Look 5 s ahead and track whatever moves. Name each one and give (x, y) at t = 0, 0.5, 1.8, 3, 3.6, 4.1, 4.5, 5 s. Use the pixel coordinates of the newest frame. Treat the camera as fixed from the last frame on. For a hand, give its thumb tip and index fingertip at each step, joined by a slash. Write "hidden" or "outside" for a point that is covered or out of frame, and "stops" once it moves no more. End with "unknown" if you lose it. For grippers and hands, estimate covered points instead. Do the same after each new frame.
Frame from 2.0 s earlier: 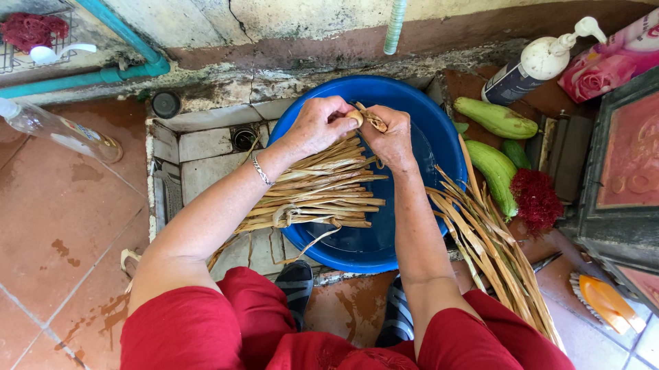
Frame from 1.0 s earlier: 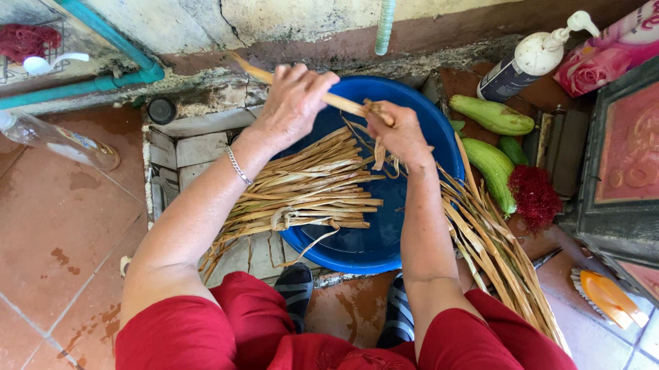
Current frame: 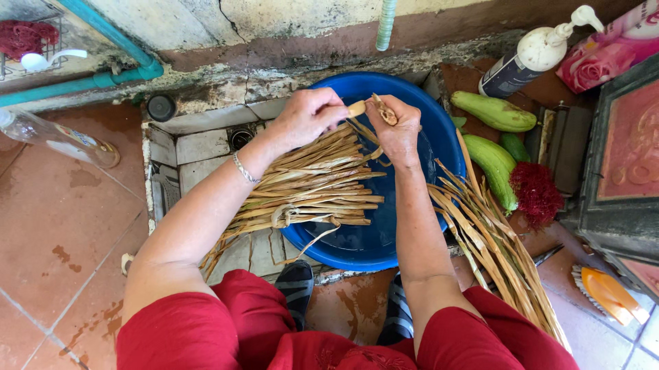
bunch of dried tan plant stalks: (371, 111) (382, 140) (460, 142) (418, 138) (423, 151) (423, 161) (436, 172) (456, 169)
left hand: (345, 113)/(339, 114) (373, 146)/(373, 133) (423, 154)/(420, 141) (412, 137)/(411, 150) (395, 181)/(395, 193) (382, 203)/(384, 215) (370, 229)/(370, 243) (318, 218)/(318, 218)
right hand: (368, 105)/(369, 104) (374, 133)/(377, 131) (477, 111)/(464, 99) (435, 110)/(425, 113) (459, 108)/(451, 109) (470, 117)/(464, 117) (502, 134)/(491, 130) (549, 125)/(537, 122)

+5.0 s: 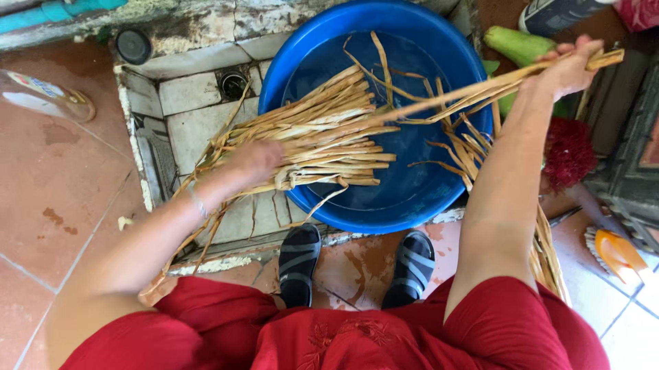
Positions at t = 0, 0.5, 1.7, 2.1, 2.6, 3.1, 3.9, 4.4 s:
bunch of dried tan plant stalks: (468, 97) (407, 73) (416, 54) (413, 52) (395, 51) (433, 79) (458, 104) (467, 82)
left hand: (273, 158)/(275, 158) (324, 88)/(319, 94) (392, 63)/(391, 47) (408, 33)/(399, 59) (386, 51)/(387, 69) (385, 118)/(377, 135) (303, 178)/(302, 189) (252, 95)/(249, 97)
right hand: (611, 34)/(591, 31) (419, 47)/(420, 37) (412, 34)/(418, 26) (425, 10)/(404, 15) outside/(399, 6) (500, 24)/(492, 25) (560, 72)/(551, 68) (607, 53)/(594, 44)

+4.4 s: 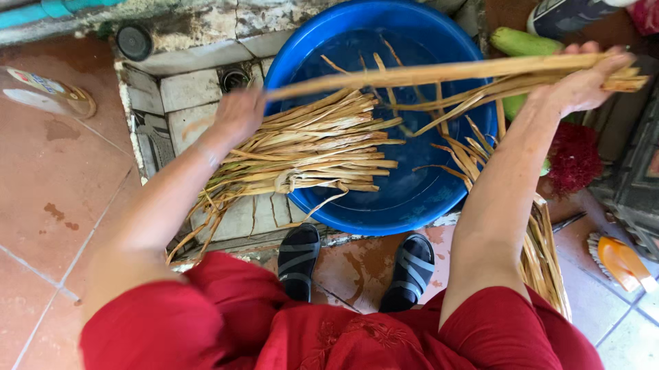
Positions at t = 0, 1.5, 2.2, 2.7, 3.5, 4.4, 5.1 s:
bunch of dried tan plant stalks: (484, 84) (407, 63) (436, 67) (452, 85) (456, 83) (431, 99) (465, 184)
left hand: (264, 97)/(261, 98) (397, 47)/(396, 65) (385, 101)/(382, 117) (363, 142)/(361, 159) (302, 101)/(302, 71) (348, 119)/(336, 120) (325, 120)/(321, 115)
right hand: (634, 53)/(620, 44) (408, 35)/(399, 38) (496, 11)/(482, 15) (536, 37)/(525, 40) (520, 52)/(523, 48) (407, 108)/(417, 96) unknown

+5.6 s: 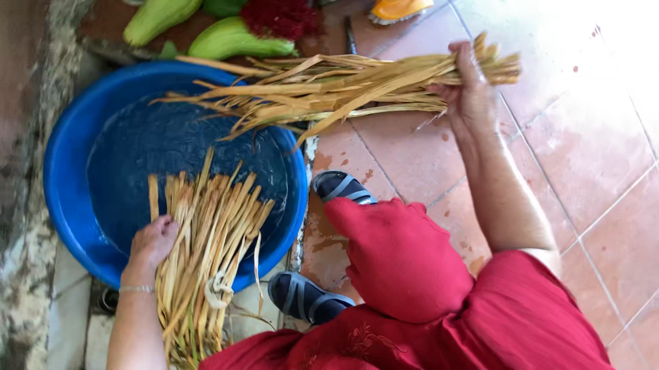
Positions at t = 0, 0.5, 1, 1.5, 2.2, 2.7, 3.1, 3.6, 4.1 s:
bunch of dried tan plant stalks: (360, 87) (353, 90) (342, 85) (349, 64) hidden hidden hidden hidden hidden
small bunch of dried tan plant stalks: hidden hidden hidden hidden hidden (139, 192) (127, 187) (159, 168) (201, 175)
left hand: (179, 219)/(172, 214) (174, 225)/(166, 218) (171, 235)/(161, 226) (175, 234)/(162, 226) (151, 208)/(153, 208) (138, 202)/(142, 202) (133, 186)/(144, 186) (162, 197)/(176, 202) (202, 238)/(215, 242)
right hand: (473, 46)/(463, 42) (481, 67)/(471, 69) (388, 106)/(393, 86) (316, 69)/(295, 44) (190, 148)/(182, 135) (129, 159)/(127, 173) (108, 170)/(108, 180) (123, 103)/(117, 116) (184, 93)/(177, 102)

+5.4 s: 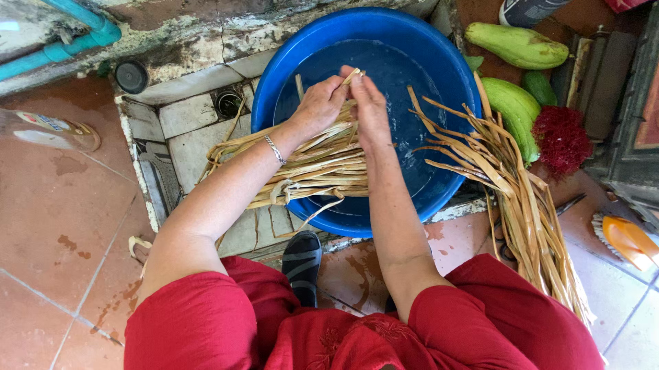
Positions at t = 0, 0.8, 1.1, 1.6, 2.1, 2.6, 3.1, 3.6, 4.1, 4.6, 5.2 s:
small bunch of dried tan plant stalks: (348, 82) (369, 118) (376, 132) (391, 136) (377, 162) (369, 78) (369, 64) (371, 75) (397, 104) (408, 110) (421, 124)
left hand: (346, 85)/(347, 91) (338, 141)/(333, 156) (315, 168)/(311, 179) (279, 132)/(282, 121) (323, 108)/(318, 108) (353, 92)/(349, 86) (364, 54)/(363, 75) (364, 81)/(359, 107) (357, 134)/(352, 152) (349, 155)/(344, 173) (311, 192)/(310, 207)
right hand: (353, 77)/(343, 71) (420, 61)/(411, 63) (436, 80)/(428, 80) (422, 75)/(415, 78) (380, 114)/(380, 112) (373, 52)/(372, 49) (381, 29)/(365, 35) (396, 29)/(387, 32) (467, 38)/(460, 42) (492, 40)/(490, 40) (556, 48)/(548, 45)

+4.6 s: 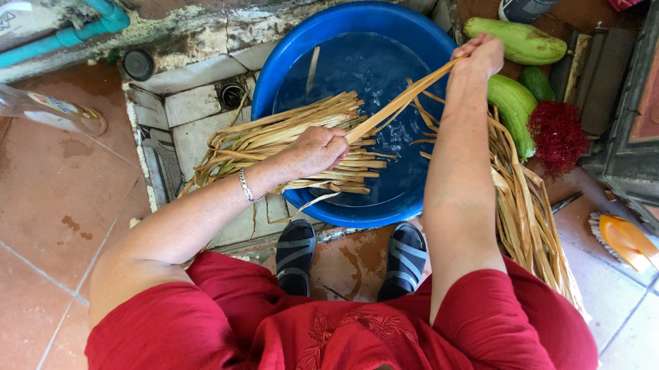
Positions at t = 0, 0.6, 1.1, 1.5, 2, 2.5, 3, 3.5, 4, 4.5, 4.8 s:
small bunch of dried tan plant stalks: (404, 100) (417, 115) (416, 51) (348, 90) (384, 83) (364, 57) (366, 49) (384, 48) (375, 48) (327, 56) (316, 58)
left hand: (342, 141)/(338, 160) (305, 178)/(303, 192) (267, 94)/(273, 81) (307, 115)/(304, 119) (306, 91)/(308, 91) (318, 74)/(321, 75) (356, 58)/(358, 72) (375, 37)/(373, 54) (343, 77)/(340, 86) (302, 55)/(307, 40) (284, 46)/(292, 41)
right hand: (491, 34)/(488, 33) (555, 43)/(548, 40) (537, 17)/(534, 8) (370, 94)/(368, 88) (392, 55)/(391, 55) (370, 43)/(366, 44) (380, 26)/(371, 28) (391, 19)/(376, 24) (410, 14)/(409, 12) (355, 73)/(342, 48) (346, 82)/(335, 68)

